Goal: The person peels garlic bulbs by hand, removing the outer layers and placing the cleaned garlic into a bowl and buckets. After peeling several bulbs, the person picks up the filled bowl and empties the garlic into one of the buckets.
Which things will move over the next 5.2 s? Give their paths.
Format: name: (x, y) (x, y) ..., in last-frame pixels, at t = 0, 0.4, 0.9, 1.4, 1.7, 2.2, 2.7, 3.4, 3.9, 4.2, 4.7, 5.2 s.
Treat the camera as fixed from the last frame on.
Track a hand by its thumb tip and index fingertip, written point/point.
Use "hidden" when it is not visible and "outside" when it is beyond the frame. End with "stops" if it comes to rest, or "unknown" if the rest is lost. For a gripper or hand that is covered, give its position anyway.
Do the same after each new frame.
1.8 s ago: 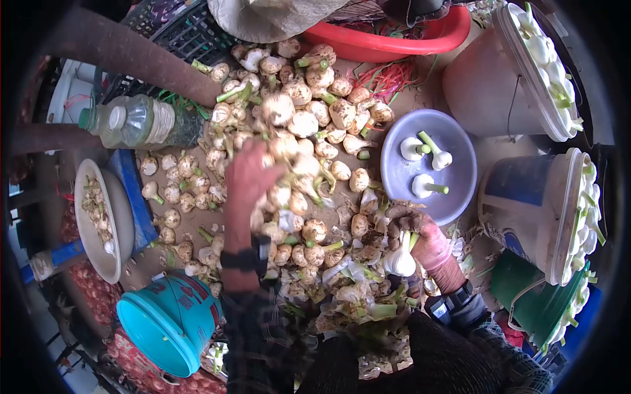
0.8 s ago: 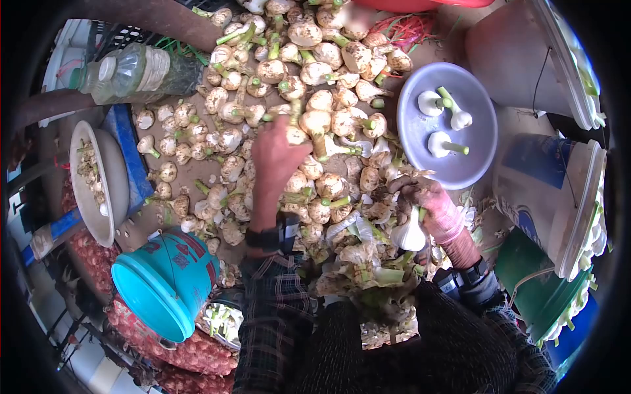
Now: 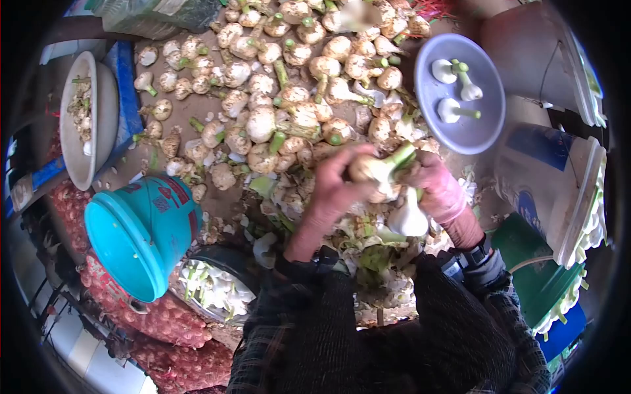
peeled white garlic bulb: (408, 220) (449, 168) (411, 245) (444, 235) (436, 252) (424, 243) (439, 238) (461, 230) (435, 237) (468, 231) (571, 335) hidden
garlic bulb with green stalk: (370, 173) (362, 208) (359, 208) (378, 212) (395, 203) (394, 207) (416, 210) (452, 183) (417, 197) (466, 175) hidden hidden
left hand: (375, 185)/(374, 148) (337, 188)/(382, 178) (346, 188)/(362, 160) (375, 201)/(391, 166) (412, 208)/(404, 167) (396, 181)/(381, 188) (408, 213)/(420, 197) (372, 213)/(366, 211) (400, 198)/(405, 184) (326, 208)/(323, 202) (264, 114)/(254, 94) (256, 132)/(251, 106)
right hand: (400, 198)/(393, 182) (389, 183)/(389, 162) (386, 217)/(381, 204) (435, 198)/(429, 175) (429, 223)/(426, 198) (419, 218)/(419, 205) (435, 224)/(439, 206) (492, 193)/(480, 178) (458, 199)/(450, 178) (500, 182)/(490, 181) unknown

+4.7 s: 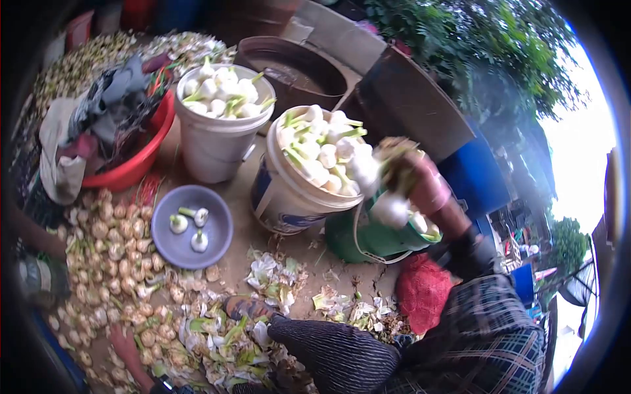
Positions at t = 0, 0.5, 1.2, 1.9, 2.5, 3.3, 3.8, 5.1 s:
garlic bulb with green stalk: hidden hidden (189, 331) (192, 329) (183, 347) (200, 322) (201, 273) (210, 264)
left hand: (128, 331)/(116, 323) (135, 344)/(121, 331) (196, 327)/(178, 321) (204, 331)/(174, 332) (163, 341)/(178, 332) (177, 319)/(179, 311) (216, 339)/(214, 338) (147, 251)/(136, 245)
right hand: (409, 153)/(390, 161) (412, 117)/(411, 103) (213, 320)/(198, 318) (206, 311)/(196, 313) (186, 325)/(182, 321) (216, 304)/(203, 299) (208, 240)/(203, 252) (213, 240)/(204, 244)

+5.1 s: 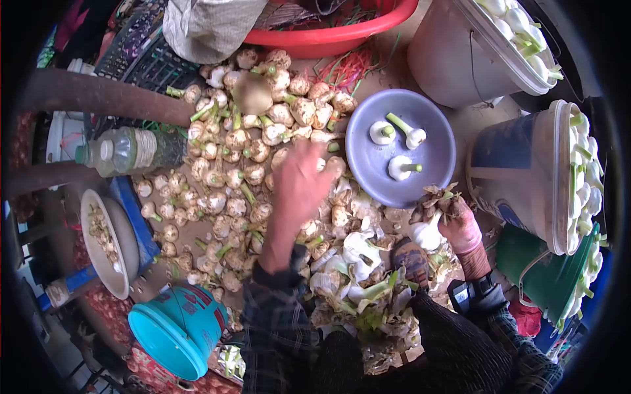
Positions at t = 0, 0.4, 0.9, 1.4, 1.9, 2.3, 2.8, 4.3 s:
purple plastic bowl: (400, 148) (400, 148) (400, 148) (401, 153) (428, 173) (432, 170) stops
garlic bulb with green stalk: (426, 234) (424, 228) (446, 233) hidden hidden hidden hidden (413, 290)
garlic bulb with green stalk: hidden hidden hidden hidden hidden (367, 141) hidden (373, 272)
left hand: (338, 167)/(321, 149) (340, 105)/(332, 79) (349, 201)/(343, 182) (297, 125)/(291, 125) (349, 118)/(347, 99) (363, 136)/(363, 129) (377, 158)/(379, 151) (359, 264)/(362, 246)
right hand: (447, 208)/(431, 202) (438, 202)/(416, 193) (445, 212)/(431, 200) (449, 197)/(441, 186) (473, 199)/(473, 188) (456, 209)/(450, 189) (421, 231)/(413, 209) (398, 268)/(395, 268)

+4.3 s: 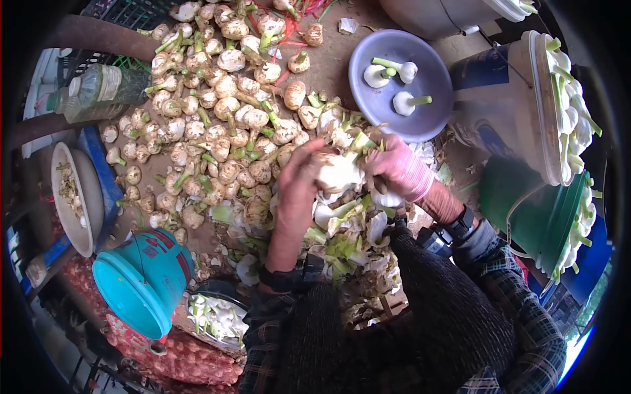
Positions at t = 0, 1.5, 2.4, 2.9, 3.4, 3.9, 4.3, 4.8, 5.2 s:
garlic bulb with green stalk: (387, 196) (404, 190) (398, 174) (407, 159) (400, 148) hidden hidden hidden hidden
garlic bulb with green stalk: (337, 173) (338, 159) (390, 140) (399, 144) (401, 131) (403, 116) (379, 197) (374, 205) (374, 193)
garlic bulb with green stalk: hidden hidden hidden hidden hidden hidden (340, 174) (336, 170) (328, 169)
left hand: (319, 159)/(323, 145) (337, 167)/(340, 155) (366, 152)/(360, 146) (322, 147)/(325, 140) (266, 41)/(261, 40) (336, 135)/(328, 130) (360, 188)/(340, 138) (355, 186)/(324, 136) (300, 141)/(316, 119)
right hand: (367, 169)/(364, 168) (392, 165)/(384, 152) (416, 140)/(418, 124) (432, 111)/(411, 114) (402, 104)/(387, 104) (355, 163)/(353, 136) (355, 146)/(362, 166) (364, 179)/(359, 170) (361, 157)/(352, 160)

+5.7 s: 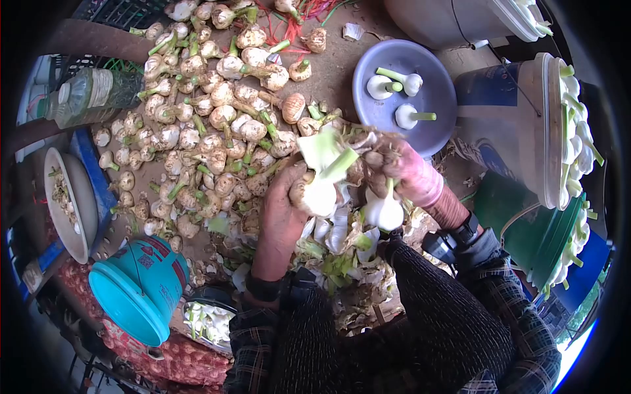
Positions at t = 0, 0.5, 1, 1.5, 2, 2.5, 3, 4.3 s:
garlic bulb with green stalk: (385, 213) (378, 221) (415, 193) (395, 203) (386, 201) (387, 200) (397, 205) (386, 209)
garlic bulb with green stalk: (314, 195) (344, 196) (396, 146) (373, 156) (361, 151) (364, 151) (381, 170) (356, 202)
left hand: (301, 169)/(321, 156) (324, 171)/(331, 164) (325, 226)/(327, 225) (353, 160)/(358, 146) (329, 158)/(331, 149) (345, 168)/(351, 169) (302, 167)/(307, 159) (345, 189)/(333, 148)
right hand: (378, 172)/(355, 157) (366, 193)/(356, 187) (438, 120)/(426, 124) (412, 133)/(402, 137) (399, 132)/(391, 139) (408, 137)/(392, 138) (394, 161)/(395, 147) (353, 167)/(348, 158)

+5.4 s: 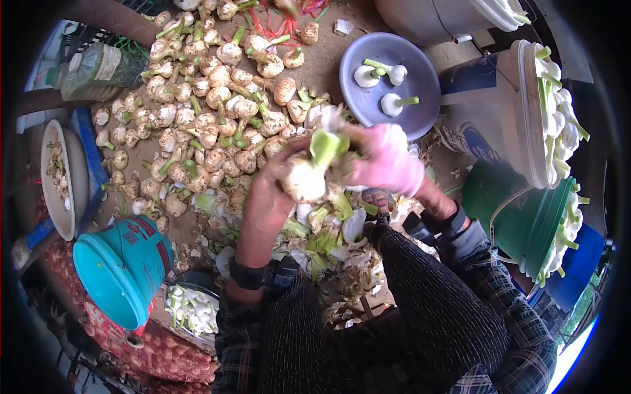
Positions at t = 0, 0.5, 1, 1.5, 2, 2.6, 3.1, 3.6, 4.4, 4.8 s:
garlic bulb with green stalk: hidden (389, 215) (394, 207) (417, 212) (579, 272) hidden hidden hidden hidden hidden
garlic bulb with green stalk: hidden (356, 213) (365, 196) (397, 192) (579, 244) hidden hidden hidden hidden hidden
garlic bulb with green stalk: (304, 180) (324, 188) (338, 161) (380, 151) (592, 197) hidden hidden hidden hidden hidden
left hand: (280, 163)/(306, 141) (318, 147)/(328, 137) (323, 174)/(326, 171) (304, 188)/(300, 174) (330, 207)/(319, 184) (336, 238)/(329, 215) (360, 198)/(346, 172) (337, 189)/(327, 179) (263, 166)/(267, 162) (257, 175)/(249, 158)
right hand: (345, 167)/(342, 145) (354, 179)/(343, 163) (370, 166)/(358, 155) (408, 151)/(407, 139) unknown

